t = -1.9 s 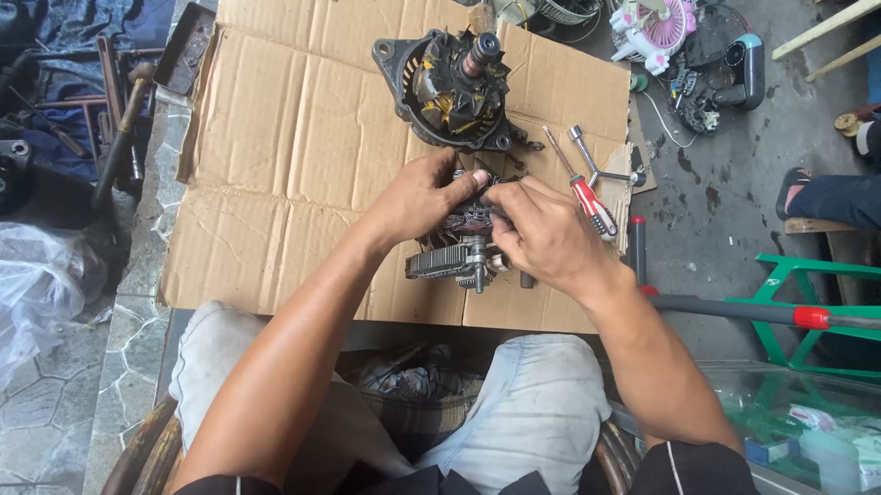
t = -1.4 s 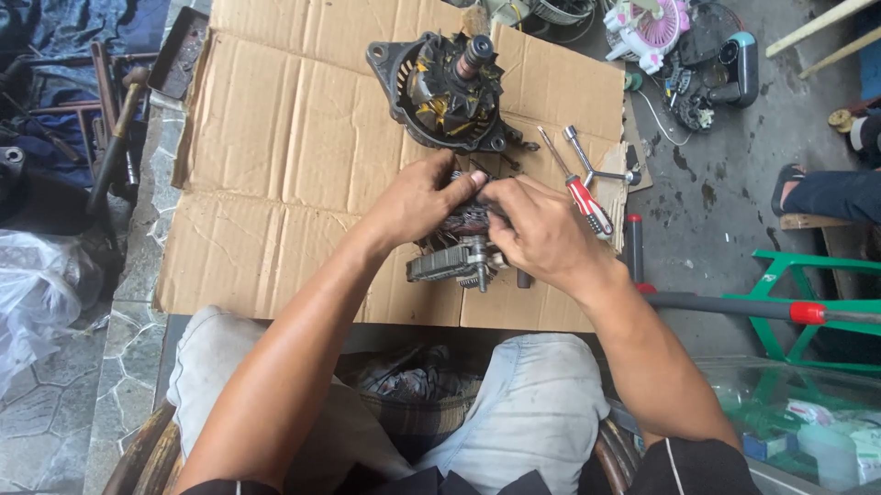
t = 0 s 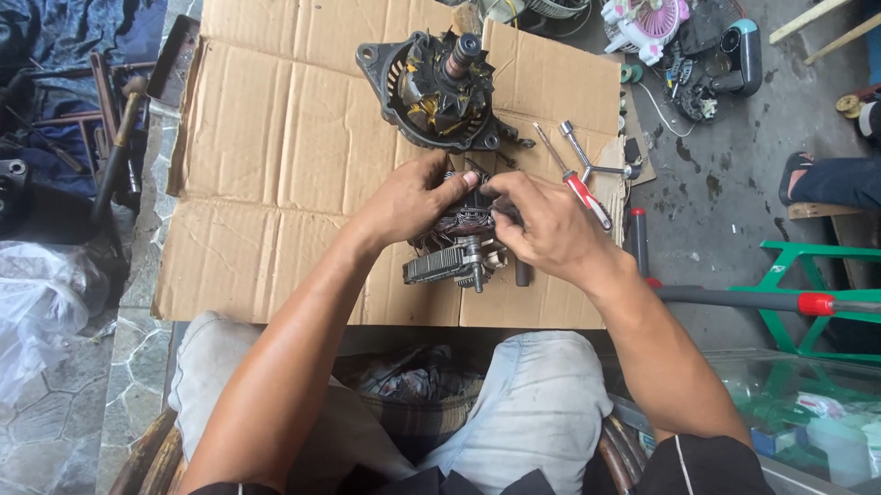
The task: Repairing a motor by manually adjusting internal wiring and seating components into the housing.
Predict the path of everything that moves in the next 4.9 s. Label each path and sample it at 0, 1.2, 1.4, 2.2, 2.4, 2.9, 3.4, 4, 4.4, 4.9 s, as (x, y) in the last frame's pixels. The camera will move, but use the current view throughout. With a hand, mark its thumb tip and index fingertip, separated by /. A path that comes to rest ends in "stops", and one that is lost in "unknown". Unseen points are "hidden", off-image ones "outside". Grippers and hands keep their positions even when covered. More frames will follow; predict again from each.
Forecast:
alternator stator with rectifier assembly: (460, 237) (455, 222) (454, 216) (445, 215) stops
dark folded sandpaper strip: (505, 209) (554, 199) (543, 206) (529, 209) (517, 207) (520, 203) (510, 198) (504, 202) (505, 201) (516, 202)
left hand: (479, 175)/(455, 188) (457, 177)/(441, 190) (457, 171)/(440, 185) (469, 177)/(442, 184) (463, 177)/(436, 184) (460, 174)/(433, 183) (462, 175)/(434, 184) (464, 174)/(436, 181) (462, 173)/(436, 181) (455, 177)/(429, 184)
right hand: (497, 212)/(489, 190) (531, 207)/(532, 188) (520, 208)/(521, 192) (499, 209)/(500, 196) (509, 207)/(513, 183) (518, 211)/(517, 190) (514, 207)/(517, 192) (494, 218)/(488, 207) (491, 207)/(486, 201) (492, 211)/(495, 198)

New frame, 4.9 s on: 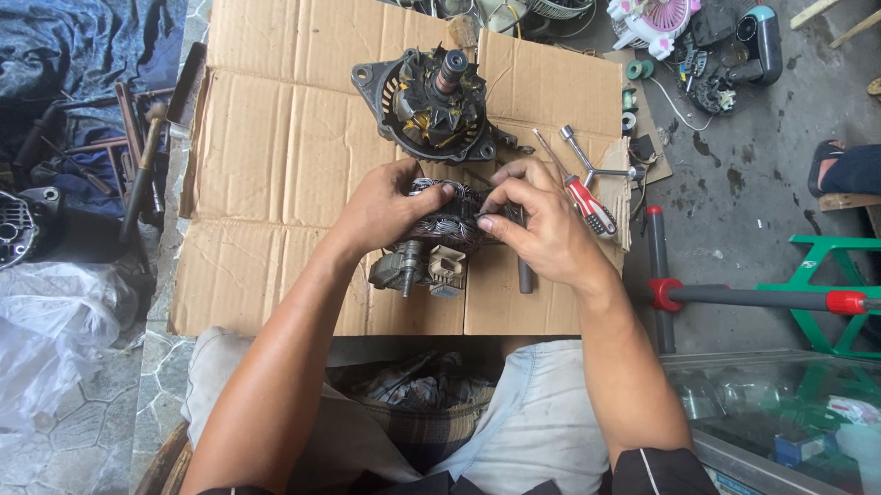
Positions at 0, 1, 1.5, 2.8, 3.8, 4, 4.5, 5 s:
dark folded sandpaper strip: (508, 213) (503, 225) (497, 222) (497, 226) (484, 221) (499, 223) (493, 218) (502, 219)
left hand: (447, 191)/(424, 199) (449, 193)/(426, 200) (450, 194)/(427, 200) (463, 193)/(436, 196) (465, 193)/(436, 199) (464, 192)/(437, 198) (460, 188)/(432, 197) (444, 178)/(427, 205)
right hand: (484, 223)/(487, 210) (484, 230)/(484, 226) (484, 226)/(481, 198) (480, 222)/(480, 219) (465, 220)/(460, 215) (482, 222)/(477, 219) (474, 218)/(468, 215) (479, 217)/(469, 210)

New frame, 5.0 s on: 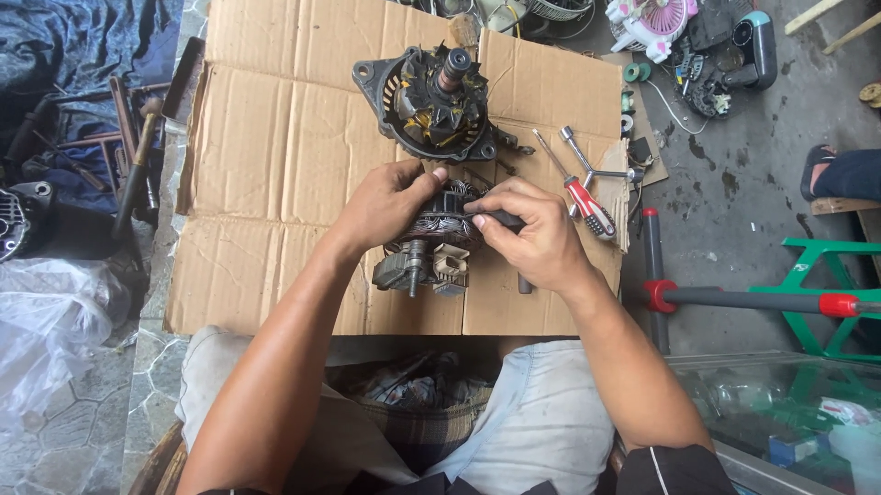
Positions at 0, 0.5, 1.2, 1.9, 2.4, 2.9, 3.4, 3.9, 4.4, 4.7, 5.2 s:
dark folded sandpaper strip: (502, 217) (506, 219) (488, 224) (479, 221) (488, 221) (486, 218) (465, 217) (493, 218) (477, 216) (469, 214) (477, 216)
right hand: (480, 216)/(470, 208) (483, 215)/(473, 213) (472, 220)/(473, 215) (468, 218)/(471, 212) (471, 222)/(478, 213) (472, 218)/(476, 211) (455, 219)/(456, 209) (480, 219)/(483, 209) (467, 217)/(469, 207) (458, 219)/(457, 206) (467, 216)/(467, 207)

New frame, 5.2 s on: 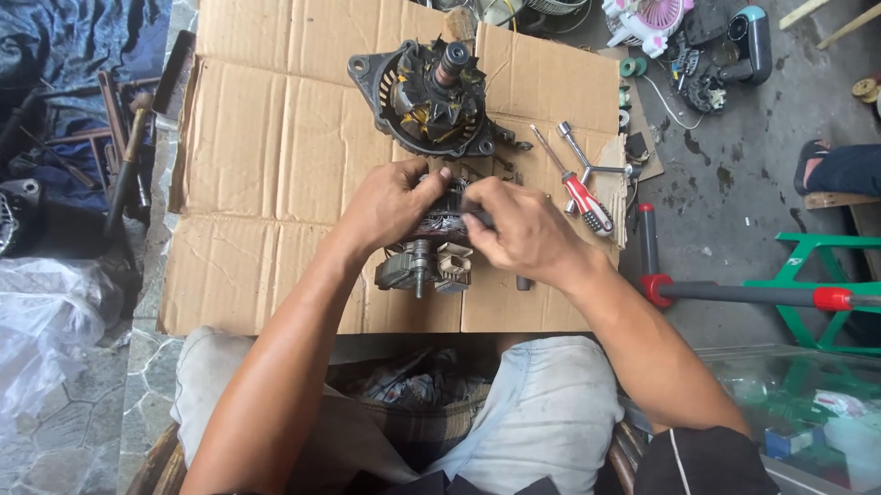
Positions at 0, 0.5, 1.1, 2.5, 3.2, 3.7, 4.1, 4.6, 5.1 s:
dark folded sandpaper strip: (479, 214) (491, 215) (527, 232) (496, 230) (487, 223) (499, 226) (496, 221) (499, 223) (507, 224)
left hand: (450, 175)/(433, 200) (450, 175)/(433, 201) (429, 176)/(411, 204) (470, 184)/(435, 204) stops
right hand: (469, 214)/(470, 205) (477, 216)/(480, 203) (512, 235)/(523, 209) (484, 225)/(482, 202) (474, 222)/(472, 200) (486, 226)/(486, 203) (482, 222)/(482, 197) (484, 224)/(485, 199) (494, 227)/(495, 200)

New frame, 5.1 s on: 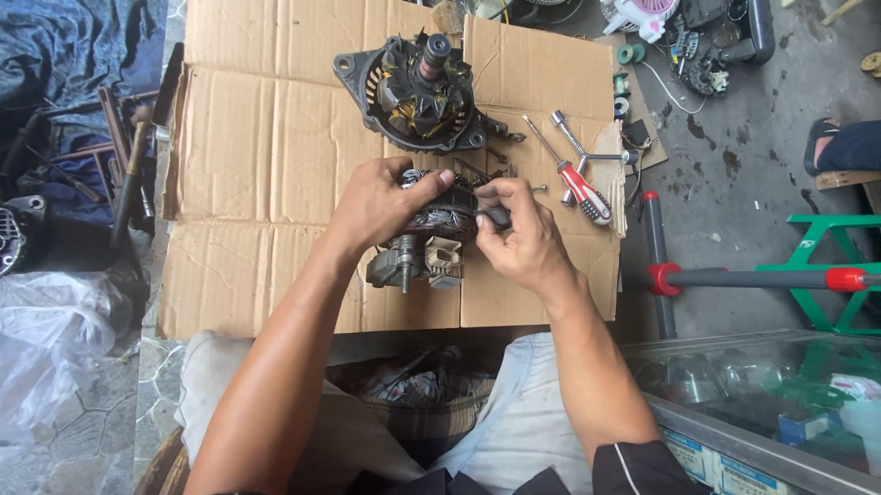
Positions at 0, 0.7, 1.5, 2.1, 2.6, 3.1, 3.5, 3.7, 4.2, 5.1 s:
dark folded sandpaper strip: (496, 214) (487, 211) (484, 213) (478, 212) (509, 215) (509, 214) (511, 226) (504, 226) (503, 223) (496, 221)
left hand: (456, 179)/(424, 201) (451, 177)/(421, 200) (449, 178)/(419, 200) (447, 181)/(417, 203) (419, 176)/(416, 188) (437, 188)/(415, 204) (444, 190)/(422, 208) (443, 189)/(421, 208) (452, 189)/(427, 209) (452, 189)/(427, 208)
right hand: (483, 218)/(482, 191) (474, 212)/(475, 183) (472, 213)/(473, 186) (465, 213)/(466, 191) (503, 213)/(525, 179) (501, 214)/(508, 198) (493, 227)/(495, 202) (489, 226)/(487, 203) (489, 223)/(486, 198) (480, 222)/(479, 194)

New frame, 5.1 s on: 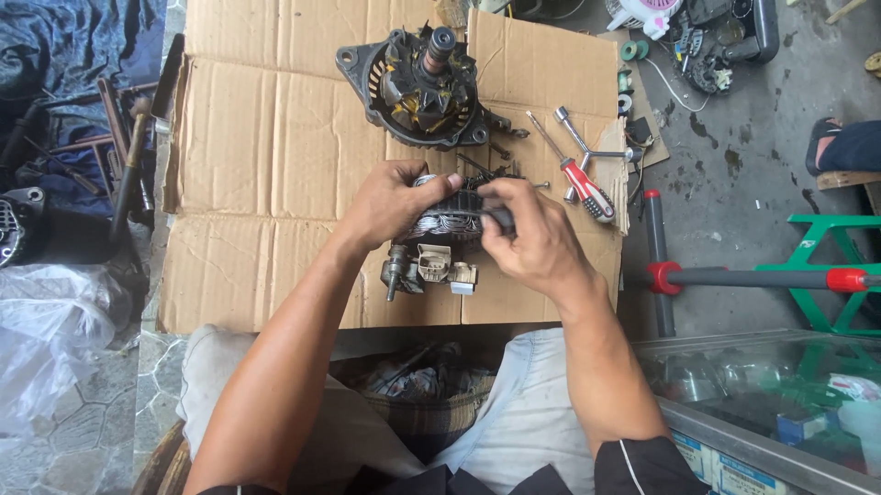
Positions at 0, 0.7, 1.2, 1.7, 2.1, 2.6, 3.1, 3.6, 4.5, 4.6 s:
alternator stator with rectifier assembly: (442, 228) (444, 230) (442, 232) (445, 231) (447, 229) (445, 232) (434, 235) (424, 224) stops
dark folded sandpaper strip: (500, 217) (499, 220) (471, 220) (502, 221) (507, 221) (537, 209) (499, 216) stops
left hand: (455, 184)/(430, 204) (460, 188)/(434, 207) (458, 190)/(434, 204) (464, 188)/(439, 206) (463, 186)/(438, 205) (451, 190)/(426, 205) (440, 188)/(429, 209) (427, 172)/(420, 199) stops
right hand: (484, 218)/(483, 189) (484, 220)/(484, 194) (458, 217)/(453, 193) (488, 223)/(485, 194) (494, 223)/(492, 194) (534, 208)/(537, 189) (497, 216)/(496, 198) (481, 219)/(478, 207) (479, 219)/(485, 203) (483, 218)/(488, 206)

